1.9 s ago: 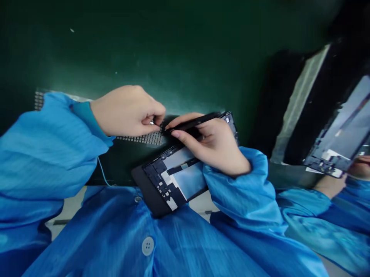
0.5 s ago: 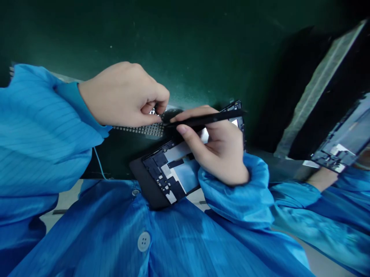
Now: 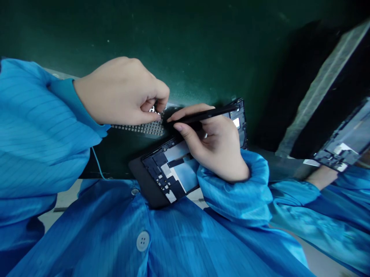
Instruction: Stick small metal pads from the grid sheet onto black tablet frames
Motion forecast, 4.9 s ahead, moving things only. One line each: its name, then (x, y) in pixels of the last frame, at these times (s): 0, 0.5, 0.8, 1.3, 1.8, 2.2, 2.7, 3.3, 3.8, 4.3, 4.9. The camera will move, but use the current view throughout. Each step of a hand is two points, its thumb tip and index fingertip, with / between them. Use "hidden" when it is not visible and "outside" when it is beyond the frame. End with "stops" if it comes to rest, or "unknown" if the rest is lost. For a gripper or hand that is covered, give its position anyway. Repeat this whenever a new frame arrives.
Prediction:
black tweezers: (201, 116) (225, 151) (228, 154) (201, 119) (272, 129) (268, 128) (201, 124) (298, 117) (278, 125) (204, 120) (242, 119)
left hand: (152, 109)/(151, 110) (156, 111)/(154, 111) (158, 111)/(153, 112) (168, 110)/(152, 111) (168, 109)/(150, 110) (165, 109)/(149, 110) (156, 110)/(150, 110) (151, 113)/(147, 109) (171, 112)/(150, 110) (155, 108)/(148, 110) (176, 109)/(150, 110)
right hand: (176, 125)/(171, 123) (192, 149)/(192, 143) (187, 146)/(187, 138) (172, 128)/(167, 124) (242, 125)/(239, 122) (230, 124)/(228, 118) (171, 131)/(168, 126) (252, 113)/(248, 112) (238, 121)/(235, 116) (172, 130)/(168, 125) (209, 131)/(200, 127)

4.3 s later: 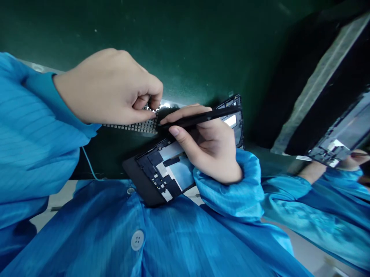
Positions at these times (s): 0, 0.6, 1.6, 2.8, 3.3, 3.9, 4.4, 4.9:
black tweezers: (199, 118) (238, 117) (283, 164) hidden hidden outside (202, 85) (215, 82)
black tablet frame: (184, 153) (184, 153) (195, 147) hidden hidden hidden hidden hidden
black tablet frame: hidden hidden hidden hidden hidden (206, 179) (187, 167) (187, 167)
left hand: (150, 105)/(142, 107) (171, 106)/(144, 108) (165, 170)/(169, 125) unknown
right hand: (166, 128)/(162, 124) (204, 129)/(195, 125) (251, 160)/(254, 156) unknown

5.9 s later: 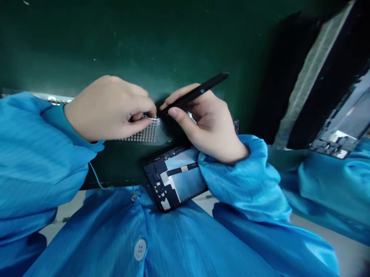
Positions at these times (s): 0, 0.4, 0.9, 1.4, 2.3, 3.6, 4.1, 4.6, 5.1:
black tweezers: (194, 94) (196, 94) (222, 166) (218, 103) (267, 144) (214, 95) (270, 144) (274, 142) (269, 145)
right hand: (169, 109)/(166, 105) (167, 112)/(166, 109) (192, 160)/(197, 154) (178, 123)/(178, 114) (240, 140)/(240, 137) (192, 111)/(184, 108) (237, 137)/(238, 133) (240, 138)/(244, 131) (228, 141)/(236, 134)

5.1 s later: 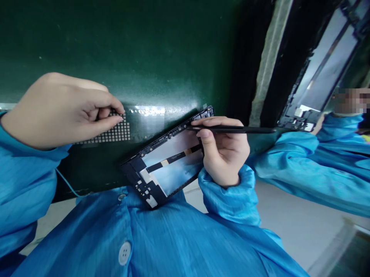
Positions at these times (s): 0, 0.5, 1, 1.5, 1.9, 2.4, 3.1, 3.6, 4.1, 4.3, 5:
black tweezers: (232, 129) (234, 131) (225, 139) (229, 132) (230, 125) (197, 104) (152, 99) (254, 169) (249, 166) (261, 180) hidden
black tablet frame: (171, 158) (171, 158) (171, 158) (171, 158) (171, 158) (171, 158) (171, 158) (178, 153) (176, 150) (177, 151) hidden
left hand: (117, 110)/(119, 112) (118, 108)/(119, 112) (115, 112)/(118, 111) (115, 111)/(119, 112) (118, 112)/(118, 112) (118, 113)/(120, 115) (123, 114)/(120, 114) (171, 186)/(152, 135) (165, 180)/(152, 134) (163, 177)/(153, 130) unknown
right hand: (199, 131)/(202, 123) (206, 128)/(209, 123) (199, 134)/(202, 129) (199, 130)/(203, 122) (202, 126)/(202, 121) (159, 122)/(158, 114) (133, 114)/(136, 111) (236, 165)/(233, 164) (223, 161)/(227, 160) (238, 171)/(238, 170) unknown

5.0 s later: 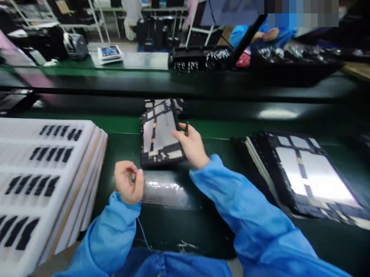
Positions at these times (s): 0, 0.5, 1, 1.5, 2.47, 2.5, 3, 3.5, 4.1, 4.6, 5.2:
black tweezers: (187, 129) (217, 164) (285, 239) (203, 189) (213, 225) (213, 227) (211, 219) (195, 189) (218, 221) (218, 218) (195, 190)
black tablet frame: (161, 135) (116, 110) (116, 110) hidden hidden hidden hidden hidden hidden hidden hidden
black tablet frame: (168, 105) (158, 107) (196, 169) (208, 226) stops
left hand: (146, 170)/(138, 157) (165, 189)/(166, 182) (188, 169)/(186, 164) (178, 188)/(178, 189) (173, 190)/(172, 187) (173, 190)/(172, 187) (172, 189)/(173, 187) (176, 191)/(171, 194) (178, 190)/(172, 193) stops
right hand: (169, 128)/(171, 125) (169, 105)/(174, 104) (270, 220)/(260, 245) (192, 196)/(190, 191) (198, 228)/(195, 218) (197, 229)/(194, 220) (191, 221)/(188, 213) (181, 198)/(181, 194) (200, 225)/(198, 218) (201, 220)/(198, 212) (183, 198)/(180, 197)

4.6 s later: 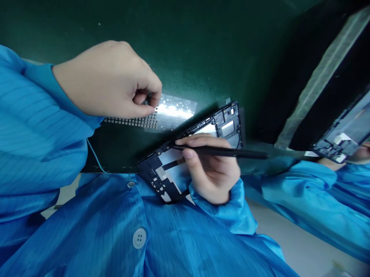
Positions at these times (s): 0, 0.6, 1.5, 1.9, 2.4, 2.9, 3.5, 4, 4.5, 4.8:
black tweezers: (221, 152) (196, 105) (260, 127) (197, 111) (199, 108) (276, 120) (304, 92) (192, 113) (320, 147) (282, 173)
black tablet frame: (190, 152) (190, 152) (190, 152) (190, 152) (190, 152) (190, 152) (190, 152) (190, 152) (198, 154) (199, 152)
left hand: (164, 103)/(147, 109) (163, 106)/(146, 109) (164, 98)/(145, 106) (146, 104)/(142, 105) (146, 104)/(142, 105) (162, 99)/(145, 107) (150, 105)/(143, 107) (144, 102)/(143, 105) (178, 138)/(155, 121) (171, 165)/(171, 134)
right hand: (185, 150)/(189, 141) (165, 119)/(160, 116) (216, 127)/(217, 120) (166, 122)/(163, 117) (170, 121)/(167, 119) (231, 119)/(230, 116) (219, 109)/(219, 104) (162, 126)/(160, 122) (278, 144)/(267, 138) (251, 164)/(251, 162)

